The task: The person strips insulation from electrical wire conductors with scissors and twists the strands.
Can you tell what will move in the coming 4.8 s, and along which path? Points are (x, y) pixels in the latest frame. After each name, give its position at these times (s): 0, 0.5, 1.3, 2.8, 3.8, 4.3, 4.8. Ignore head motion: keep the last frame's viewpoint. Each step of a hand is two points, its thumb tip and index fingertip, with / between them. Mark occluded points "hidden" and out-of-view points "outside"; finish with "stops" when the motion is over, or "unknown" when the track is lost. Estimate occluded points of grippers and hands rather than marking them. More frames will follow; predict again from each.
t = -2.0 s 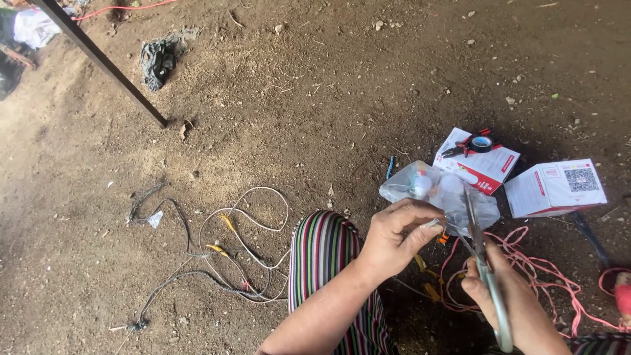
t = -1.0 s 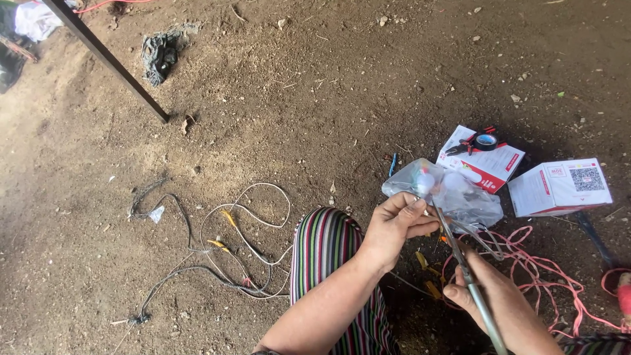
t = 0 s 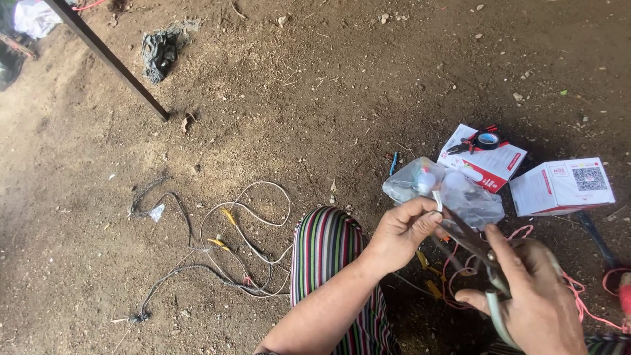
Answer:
large scissors with grey-green handles: (493, 266) (505, 267) (540, 278) (544, 296) (557, 280) (543, 260) (541, 285)
white electrical cable: (437, 209) (438, 210) (452, 235) (461, 253) (474, 259) (489, 275) (467, 241)
left hand: (438, 219)/(445, 216) (436, 222)/(443, 212) (446, 243)/(453, 231) (450, 261)/(461, 250) (460, 263)/(477, 256) (477, 277)/(480, 269) (455, 244)/(458, 237)
right hand: (462, 304)/(491, 233) (485, 291)/(499, 238) (538, 306)/(526, 257) (554, 317)/(531, 270) (521, 297)/(543, 245) (502, 279)/(525, 224) (516, 305)/(536, 248)

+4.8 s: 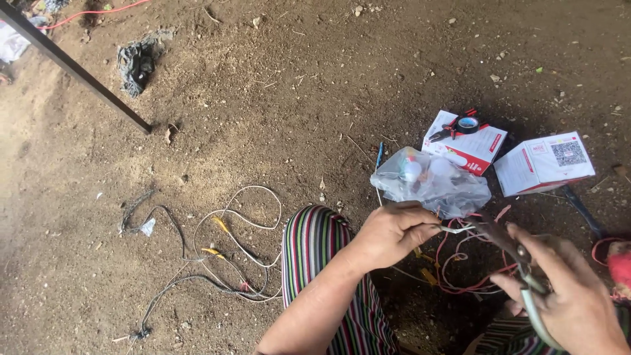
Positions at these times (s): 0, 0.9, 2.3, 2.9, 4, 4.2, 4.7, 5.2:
large scissors with grey-green handles: (524, 264) (518, 276) (513, 275) (507, 271) (515, 265) (495, 255) (488, 255) (489, 260)
left hand: (435, 234)/(438, 226) (427, 234)/(428, 227) (425, 235)/(426, 227) (421, 230)/(423, 220) (435, 232)/(445, 231) (436, 232)/(447, 229) (435, 233)/(448, 232) (437, 236)/(447, 236)
right hand: (502, 286)/(516, 228) (517, 289)/(513, 248) (515, 290)/(511, 249) (511, 278)/(510, 245) (481, 312)/(518, 224) (463, 296)/(503, 222) (457, 296)/(489, 227) (465, 305)/(487, 235)

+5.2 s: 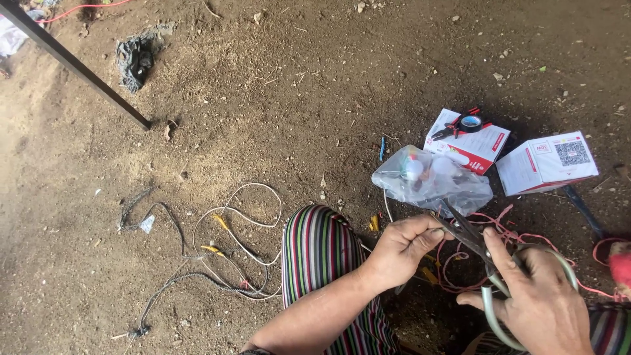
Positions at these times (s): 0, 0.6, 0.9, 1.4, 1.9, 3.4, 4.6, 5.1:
large scissors with grey-green handles: (491, 259) (489, 261) (520, 257) (540, 235) (542, 239) (463, 279) (465, 285) (488, 284)
white electrical cable: (445, 227) (446, 225) (449, 225) (472, 245) (471, 245) (419, 209) (432, 212) (434, 218)
left hand: (441, 235)/(450, 235) (442, 232)/(449, 231) (441, 233)/(450, 232) (461, 253)/(465, 253) (459, 251)/(459, 252) (403, 203)/(418, 221) (424, 217)/(433, 216) (431, 222)/(436, 227)
right hand: (467, 304)/(490, 235) (500, 270)/(494, 228) (485, 301)/(534, 214) (499, 260)/(524, 199) (494, 267)/(520, 212) (445, 297)/(450, 279) (505, 291)/(440, 272) (496, 302)/(468, 255)

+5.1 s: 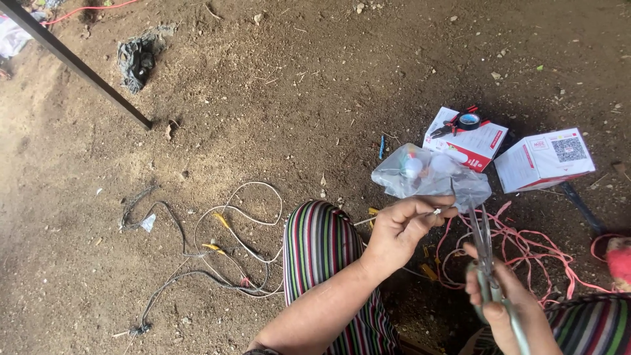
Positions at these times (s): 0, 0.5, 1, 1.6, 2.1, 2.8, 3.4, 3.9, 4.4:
large scissors with grey-green handles: (488, 278) (475, 276) (488, 275) (492, 206) (493, 200) (488, 208) (486, 205) (488, 200) (524, 200)
white electrical cable: (434, 212) (423, 217) (423, 215) (432, 185) (427, 186) (421, 190) (421, 186) (422, 185) (441, 186)
left hand: (431, 217)/(436, 221) (416, 205)/(431, 207) (432, 215)/(436, 211) (442, 175)/(445, 183) (437, 180)/(444, 189) (434, 184)/(440, 193) (432, 182)/(436, 193) (431, 179)/(437, 188) (443, 187)/(455, 190)
right hand: (496, 296)/(469, 250) (460, 300)/(461, 273) (463, 314)/(480, 241) (451, 243)/(505, 172) (469, 229)/(493, 172) (498, 229)/(489, 180) (504, 216)/(487, 174) (516, 204)/(490, 168) (526, 247)/(520, 164)

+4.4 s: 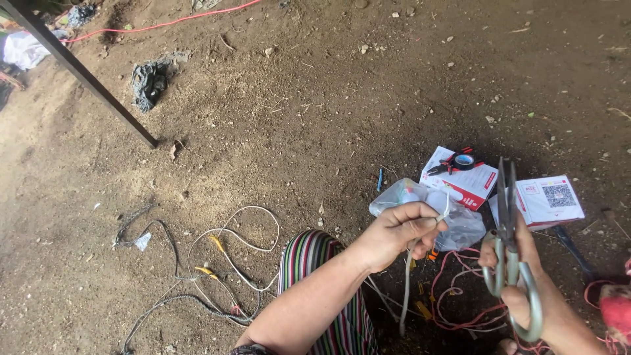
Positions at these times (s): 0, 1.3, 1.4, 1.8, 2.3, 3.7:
large scissors with grey-green handles: (507, 242) (520, 236) (523, 238) (501, 248) (504, 251) (467, 266)
white electrical cable: (430, 223) (453, 236) (453, 237) (450, 238) (438, 240) (426, 228)
left hand: (432, 223)/(443, 228) (442, 240)/(440, 238) (444, 239)/(434, 239) (454, 242)/(435, 245) (434, 231)/(440, 238) (429, 237)/(429, 241)
right hand: (508, 288)/(503, 207) (476, 257)/(521, 202) (477, 258)/(523, 204) (465, 268)/(505, 212) (472, 259)/(494, 209) (442, 278)/(475, 239)

